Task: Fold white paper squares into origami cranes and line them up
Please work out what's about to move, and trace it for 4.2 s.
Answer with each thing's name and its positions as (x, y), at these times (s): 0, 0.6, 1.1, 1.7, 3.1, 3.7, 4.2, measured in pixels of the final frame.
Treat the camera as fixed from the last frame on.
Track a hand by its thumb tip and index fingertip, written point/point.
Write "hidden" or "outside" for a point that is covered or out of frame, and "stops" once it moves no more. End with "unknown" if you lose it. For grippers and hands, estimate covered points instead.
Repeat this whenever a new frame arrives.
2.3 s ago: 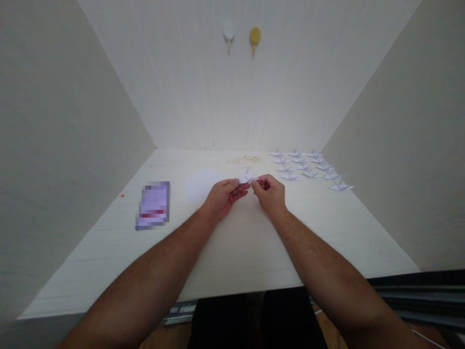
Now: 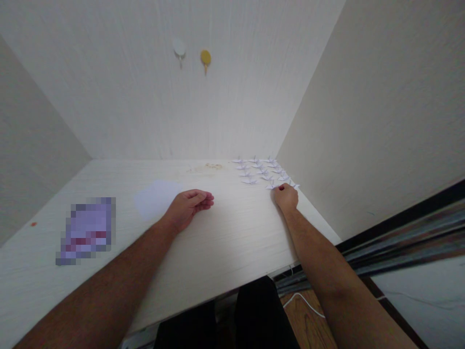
white paper square: (153, 198) (153, 198) (153, 198) (170, 195) (157, 184) (204, 189) (209, 190)
small stack of white paper squares: (153, 201) (153, 201) (153, 201) (170, 197) (159, 187) (204, 191) (206, 193)
left hand: (209, 194)/(210, 197) (210, 194)/(211, 198) (209, 194)/(210, 199) (169, 193)/(164, 187) (151, 189)/(143, 188) (206, 197)/(198, 195) (203, 194)/(195, 195)
right hand: (278, 189)/(277, 191) (278, 194)/(277, 196) (223, 182)/(227, 187) (222, 184)/(224, 188) (221, 185)/(223, 188) (217, 185)/(219, 195) (217, 190)/(220, 194)

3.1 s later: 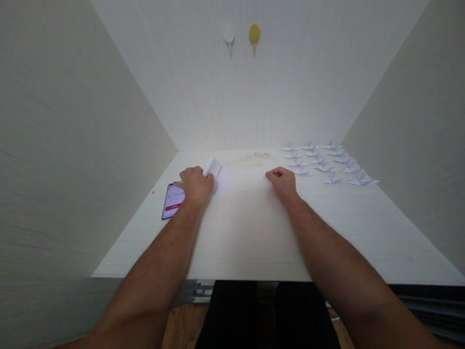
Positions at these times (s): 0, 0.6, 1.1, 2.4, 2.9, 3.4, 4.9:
white paper square: (212, 170) (248, 176) (252, 177) (256, 173) stops
small stack of white paper squares: (214, 173) (247, 178) (248, 180) hidden hidden (217, 177) (211, 173)
left hand: (209, 174)/(204, 173) (250, 184)/(244, 181) (248, 180)/(241, 181) unknown

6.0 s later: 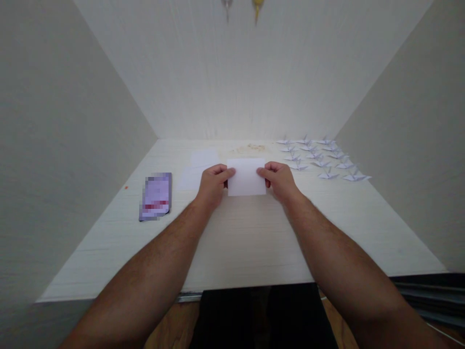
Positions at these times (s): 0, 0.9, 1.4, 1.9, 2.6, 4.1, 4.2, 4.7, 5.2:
white paper square: (246, 176) (249, 173) (245, 170) (242, 166) (242, 164) (250, 189) stops
left hand: (236, 171)/(228, 177) (232, 170)/(231, 172) (230, 168)/(228, 170) (226, 165)/(225, 166) (228, 166)/(226, 166) (248, 179)/(243, 179) stops
right hand: (256, 170)/(265, 175) (260, 168)/(268, 173) (265, 160)/(265, 172) (265, 162)/(263, 169) (258, 171)/(259, 166) (251, 174)/(254, 175) stops

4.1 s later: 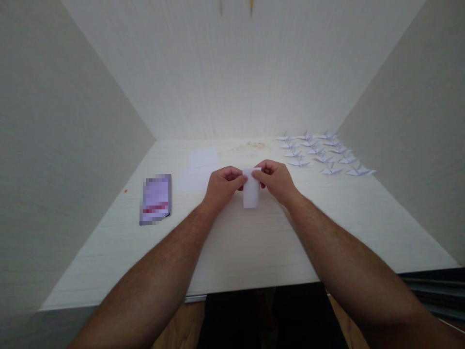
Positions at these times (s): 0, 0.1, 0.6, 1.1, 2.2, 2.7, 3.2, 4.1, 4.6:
white paper square: (251, 188) (250, 189) (251, 188) (250, 189) (249, 188) (246, 185) (244, 184) (238, 177) (249, 188)
left hand: (249, 178)/(243, 179) (249, 178)/(243, 179) (249, 178)/(244, 180) (248, 178)/(244, 180) (245, 177)/(240, 182) (242, 175)/(238, 179) (238, 172)/(234, 177) (231, 168)/(228, 173) (243, 177)/(240, 180)
right hand: (251, 173)/(254, 174) (251, 173)/(254, 174) (251, 173)/(254, 173) (251, 173)/(254, 173) (254, 170)/(259, 178) (248, 173)/(255, 182) (244, 179)/(252, 188) (244, 185)/(253, 194) (254, 171)/(258, 176)

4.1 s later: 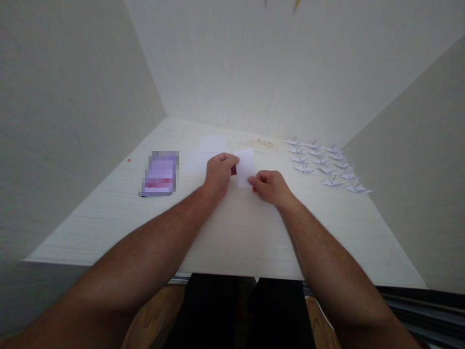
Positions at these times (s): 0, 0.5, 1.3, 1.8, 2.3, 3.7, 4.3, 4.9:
white paper square: (246, 169) (254, 181) (255, 181) (250, 172) (245, 168) (254, 179) (257, 176) (275, 165)
left hand: (241, 159)/(236, 163) (250, 169)/(247, 172) (248, 168)/(245, 172) (244, 162)/(240, 167) (239, 158)/(234, 163) (252, 170)/(252, 174) (255, 170)/(252, 174) (237, 161)/(237, 165)
right hand: (249, 177)/(256, 188) (262, 166)/(264, 171) (259, 167)/(262, 175) (254, 172)/(259, 180) (254, 172)/(256, 181) (259, 172)/(259, 177) (260, 167)/(261, 172) (286, 157)/(286, 162)

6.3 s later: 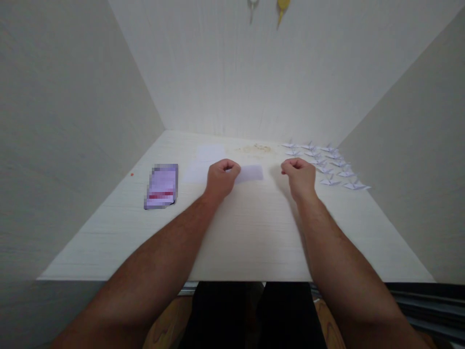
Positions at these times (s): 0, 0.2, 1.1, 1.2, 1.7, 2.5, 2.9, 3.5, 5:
white paper square: (249, 173) (254, 175) (255, 182) (255, 182) (261, 175) (257, 179) (258, 181) (253, 171) (255, 173)
left hand: (240, 168)/(240, 172) (243, 168)/(242, 173) (253, 175)/(251, 179) (252, 175)/(251, 179) (242, 170)/(242, 175) (254, 175)/(254, 179) (252, 174)/(251, 178) (249, 169)/(247, 170) (253, 174)/(248, 169)
right hand: (279, 167)/(280, 168) (270, 165)/(271, 165) (258, 176)/(259, 180) (259, 175)/(260, 179) (272, 168)/(271, 170) (259, 175)/(260, 176) (264, 172)/(266, 174) (259, 171)/(263, 177) (257, 173)/(258, 170)

